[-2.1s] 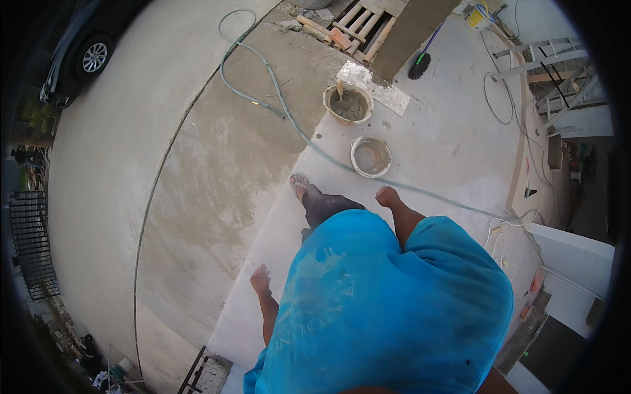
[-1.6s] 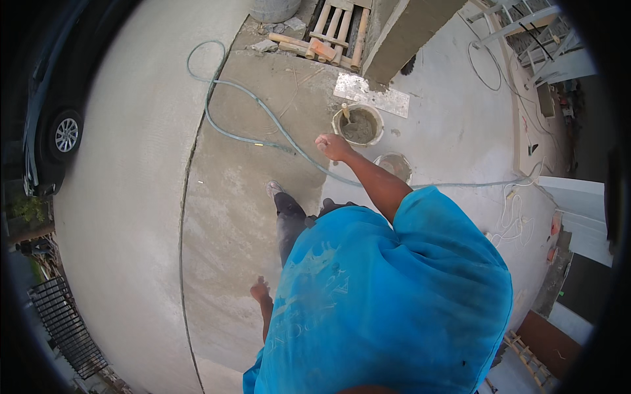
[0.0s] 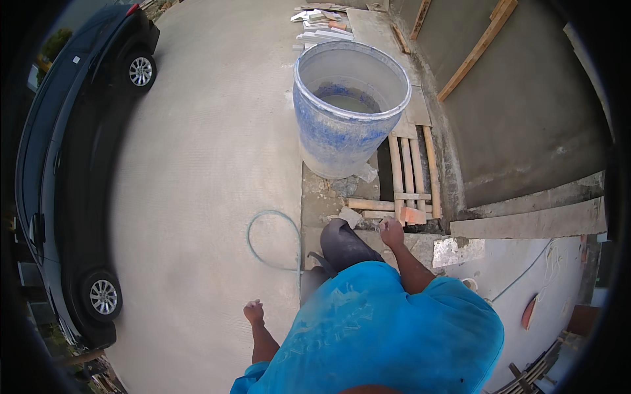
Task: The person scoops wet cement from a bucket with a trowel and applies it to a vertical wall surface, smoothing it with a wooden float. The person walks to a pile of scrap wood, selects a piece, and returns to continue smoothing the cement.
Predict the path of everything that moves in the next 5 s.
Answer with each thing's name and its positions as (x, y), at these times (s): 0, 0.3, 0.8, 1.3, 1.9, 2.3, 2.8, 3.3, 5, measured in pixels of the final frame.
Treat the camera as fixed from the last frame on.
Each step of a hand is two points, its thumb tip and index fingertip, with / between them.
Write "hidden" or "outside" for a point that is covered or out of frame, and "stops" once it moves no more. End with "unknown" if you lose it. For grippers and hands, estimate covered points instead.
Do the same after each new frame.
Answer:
left hand: (260, 306)/(260, 305) (224, 251)/(225, 251) (201, 181)/(203, 185) (247, 69)/(248, 72) (272, 97)/(272, 100) (276, 139)/(278, 140) (296, 250)/(292, 247) (236, 369)/(241, 367) outside
right hand: (380, 224)/(383, 227) (333, 109)/(338, 108) (300, 96)/(309, 90) (301, 101)/(310, 101) (273, 108)/(288, 108) (200, 223)/(206, 232) (168, 285)/(170, 285) (183, 254)/(183, 252) (127, 391)/(128, 390)

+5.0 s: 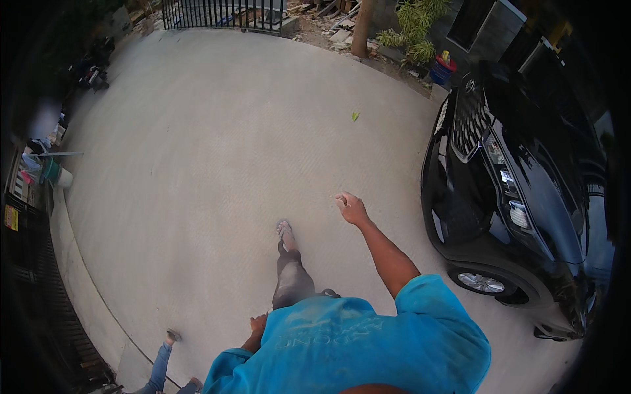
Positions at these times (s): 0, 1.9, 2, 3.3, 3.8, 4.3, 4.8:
left hand: (268, 316)/(267, 316) (286, 35)/(285, 37) (283, 34)/(282, 37) (301, 12)/(301, 14) (298, 8)/(297, 10) (297, 9)/(297, 11) outside/(308, 1)
right hand: (339, 205)/(339, 201) (348, 54)/(348, 55) (343, 34)/(344, 35) (341, 13)/(342, 14) (336, 20)/(337, 22) (340, 10)/(340, 11) (335, 7)/(335, 8)

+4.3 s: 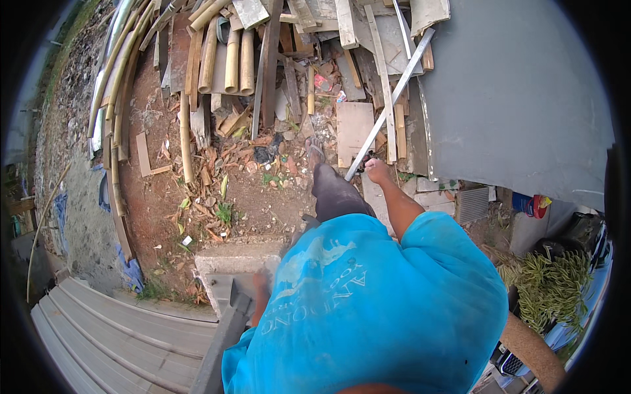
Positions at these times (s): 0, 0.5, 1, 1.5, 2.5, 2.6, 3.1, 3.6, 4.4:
reddish-brown wooden block: (293, 91) (293, 91) (293, 91) (293, 91) (294, 105) (297, 105) (291, 117) (290, 111) (296, 111)
narrow yellow-brown wooden batten: (353, 69) (353, 69) (353, 69) (348, 61) (327, 74) stops
left hand: (266, 268)/(266, 265) (257, 217)/(255, 219) (291, 223)/(278, 212) (293, 219)/(283, 208) (300, 224)/(289, 217) (300, 224)/(289, 218) (293, 229)/(286, 220) (277, 221)/(271, 220) (274, 218)/(270, 213)
right hand: (366, 168)/(366, 166) (323, 132)/(322, 132) (321, 119)/(326, 115) (364, 82)/(369, 74) (290, 94)/(296, 93) (294, 96)/(293, 96) (290, 97)/(292, 105) (287, 91)/(289, 104) (293, 90)/(290, 103)

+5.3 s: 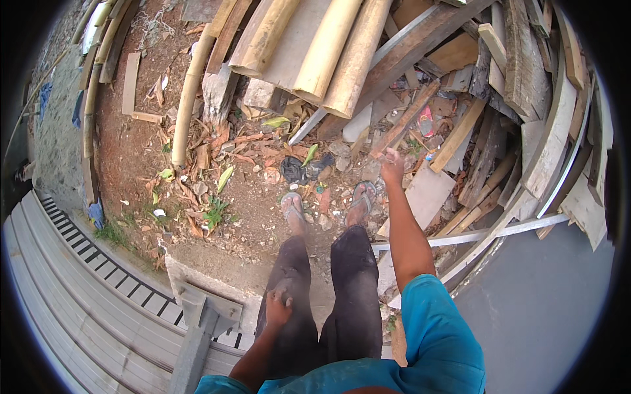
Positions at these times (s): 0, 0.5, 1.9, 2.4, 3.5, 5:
short pale wooden stick: (493, 47) (493, 47) (471, 76) (442, 126) (472, 102) hidden
left hand: (291, 299)/(285, 289) (284, 300)/(274, 293) (303, 301)/(293, 287) (303, 302)/(297, 285) (292, 294)/(285, 281) (294, 290)/(287, 278)
right hand: (378, 155)/(389, 149) (364, 190)/(366, 185) (468, 121)/(472, 114) (456, 159)/(453, 153) (482, 129)/(478, 123) (373, 253)/(383, 242)

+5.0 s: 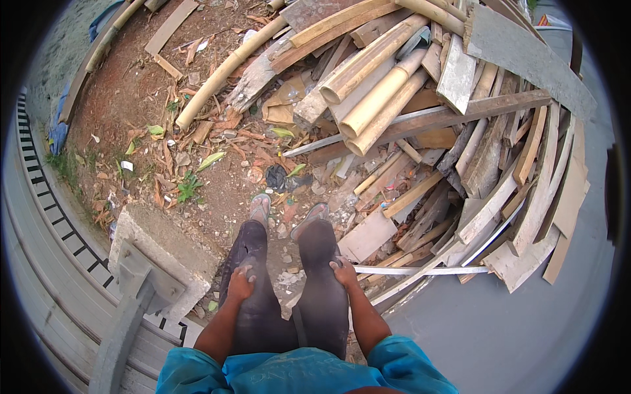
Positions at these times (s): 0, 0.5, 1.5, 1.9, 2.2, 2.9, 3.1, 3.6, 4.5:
left hand: (254, 279)/(249, 267) (262, 256)/(252, 241) (221, 225)/(219, 212) (220, 225)/(220, 213) (224, 224)/(223, 214) (228, 219)/(224, 205) (225, 215)/(221, 197) (216, 209)/(215, 192) (276, 223)/(272, 212)
right hand: (329, 263)/(336, 258) (314, 238)/(318, 230) (306, 27)/(317, 33) (306, 24)/(328, 21) (240, 108)/(247, 100) (299, 251)/(321, 256) (293, 251)/(311, 253) (297, 244)/(306, 245) (488, 255)/(484, 259)

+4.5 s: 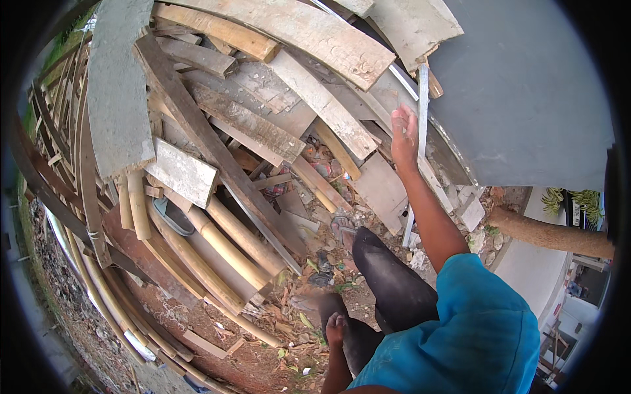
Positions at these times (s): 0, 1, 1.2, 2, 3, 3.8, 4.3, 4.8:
golden-yellow wooden block: hidden (323, 17) (314, 19) (328, 59) outside outside (489, 354) (528, 318)
left hand: (341, 317)/(335, 313) (339, 310)/(336, 310) (347, 322)/(343, 321) (347, 307)/(345, 306) outside/(278, 373) outside/(301, 386) (455, 379)/(454, 359) (501, 326)/(495, 314)
right hand: (389, 113)/(398, 102) (342, 41)/(341, 46) (331, 32)/(339, 39) (382, 89)/(367, 95) outside outside/(346, 391) (502, 336)/(482, 327) (534, 305)/(528, 294)

